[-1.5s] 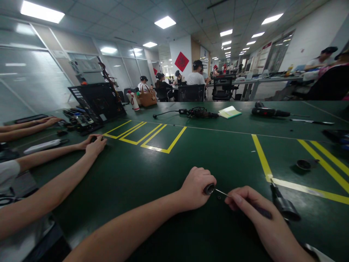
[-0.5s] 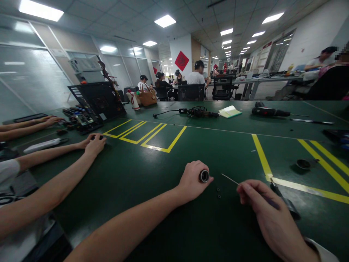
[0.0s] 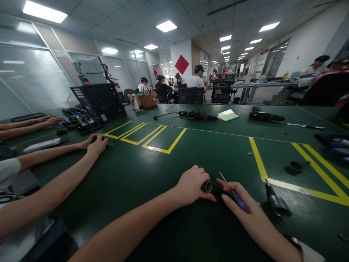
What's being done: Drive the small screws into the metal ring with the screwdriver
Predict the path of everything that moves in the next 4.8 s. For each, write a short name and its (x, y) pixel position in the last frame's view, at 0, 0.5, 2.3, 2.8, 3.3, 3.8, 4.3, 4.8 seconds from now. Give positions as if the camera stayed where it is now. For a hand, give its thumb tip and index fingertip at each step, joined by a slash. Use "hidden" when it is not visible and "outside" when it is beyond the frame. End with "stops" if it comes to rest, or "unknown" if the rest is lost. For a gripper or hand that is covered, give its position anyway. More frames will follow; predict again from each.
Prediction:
purple-handled screwdriver: (234, 194) (211, 182) hidden hidden outside (303, 196) (269, 192) (238, 187)
metal ring housing: (207, 186) (198, 178) hidden hidden hidden hidden (235, 223) (210, 178)
metal cylinder with shaft: (276, 202) (276, 202) hidden hidden (335, 228) (292, 183) (297, 190) (298, 195)
left hand: (217, 204)/(207, 186) (202, 171)/(203, 164) outside (324, 228)/(328, 220) (285, 232)/(291, 229) (262, 255)/(270, 243) (237, 242)/(247, 225) (216, 184)/(216, 172)
right hand: (223, 195)/(223, 194) (204, 192)/(201, 182) unknown

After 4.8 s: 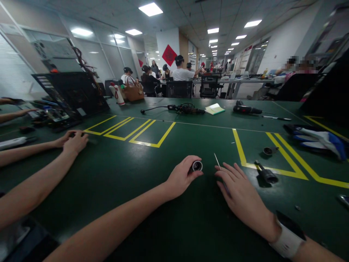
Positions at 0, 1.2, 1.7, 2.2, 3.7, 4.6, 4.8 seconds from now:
purple-handled screwdriver: (221, 172) (237, 174) (234, 176) (225, 185) (231, 180) (229, 190) (221, 187)
right hand: (220, 184)/(213, 178) (228, 172)/(227, 181) (225, 173)/(225, 185) (219, 186)/(211, 180) (222, 176)/(222, 189) (221, 190)/(214, 185) (216, 191)/(208, 181)

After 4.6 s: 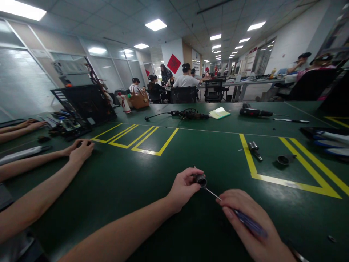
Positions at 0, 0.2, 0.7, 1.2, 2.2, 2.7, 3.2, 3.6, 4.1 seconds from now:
purple-handled screwdriver: (237, 213) (227, 207) (222, 212) (223, 212) (223, 213) (221, 212) (223, 211) (224, 213) (234, 206)
right hand: (227, 212)/(218, 205) (221, 212)/(210, 199) (219, 214)/(207, 203) (220, 214)/(206, 201) (220, 215)/(206, 202) (218, 216)/(205, 202) (220, 214)/(207, 201) (219, 214)/(205, 201) (225, 205)/(216, 200)

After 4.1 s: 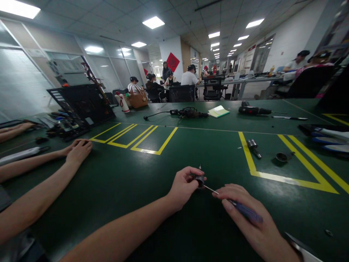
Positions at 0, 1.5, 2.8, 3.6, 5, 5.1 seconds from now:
purple-handled screwdriver: (233, 204) (245, 202) (247, 198) (246, 204) (245, 200) (248, 200)
metal ring housing: (200, 181) (202, 179) (202, 177) (213, 189) (208, 183) (208, 183)
left hand: (201, 183)/(203, 176) (203, 186)/(205, 172) (204, 185)/(203, 168) (213, 191)/(215, 179) (207, 184)/(209, 173) (206, 183)/(208, 172)
right hand: (224, 203)/(216, 197) (236, 195)/(238, 217) (237, 191)/(236, 207) (233, 198)/(238, 218) (237, 194)/(236, 214) (240, 195)/(231, 203)

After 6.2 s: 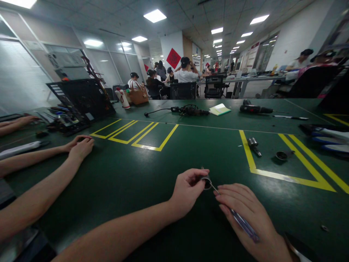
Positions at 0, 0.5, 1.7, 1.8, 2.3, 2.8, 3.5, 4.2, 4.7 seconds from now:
purple-handled screwdriver: (233, 212) (234, 213) (233, 214) (233, 214) (236, 211) (240, 216) (233, 210) (234, 202) (235, 203)
metal ring housing: (206, 183) (207, 182) (205, 182) (206, 183) (200, 173) (193, 171) (195, 181) (198, 187) (200, 189)
left hand: (207, 181)/(209, 175) (208, 184)/(210, 175) (206, 180)/(210, 174) (207, 180)/(210, 174) (203, 177)/(204, 166) (205, 176)/(197, 167) (205, 182)/(198, 182) (209, 189)/(201, 189) (207, 189)/(202, 190)
right hand: (225, 208)/(214, 200) (225, 209)/(214, 200) (225, 210)/(214, 201) (225, 210)/(214, 201) (227, 209)/(217, 199) (231, 217)/(222, 207) (228, 214)/(217, 202) (226, 196)/(215, 199) (223, 200)/(214, 202)

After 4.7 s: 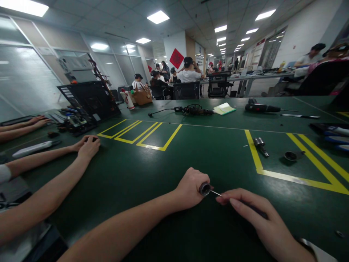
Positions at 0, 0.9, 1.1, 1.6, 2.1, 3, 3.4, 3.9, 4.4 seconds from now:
right hand: (229, 200)/(220, 202) (234, 195)/(222, 196) (230, 205)/(221, 202) (234, 195)/(223, 197) (232, 195)/(220, 199) (233, 194)/(221, 197) (230, 200)/(219, 201) (231, 203)/(221, 202) (232, 197)/(220, 198)

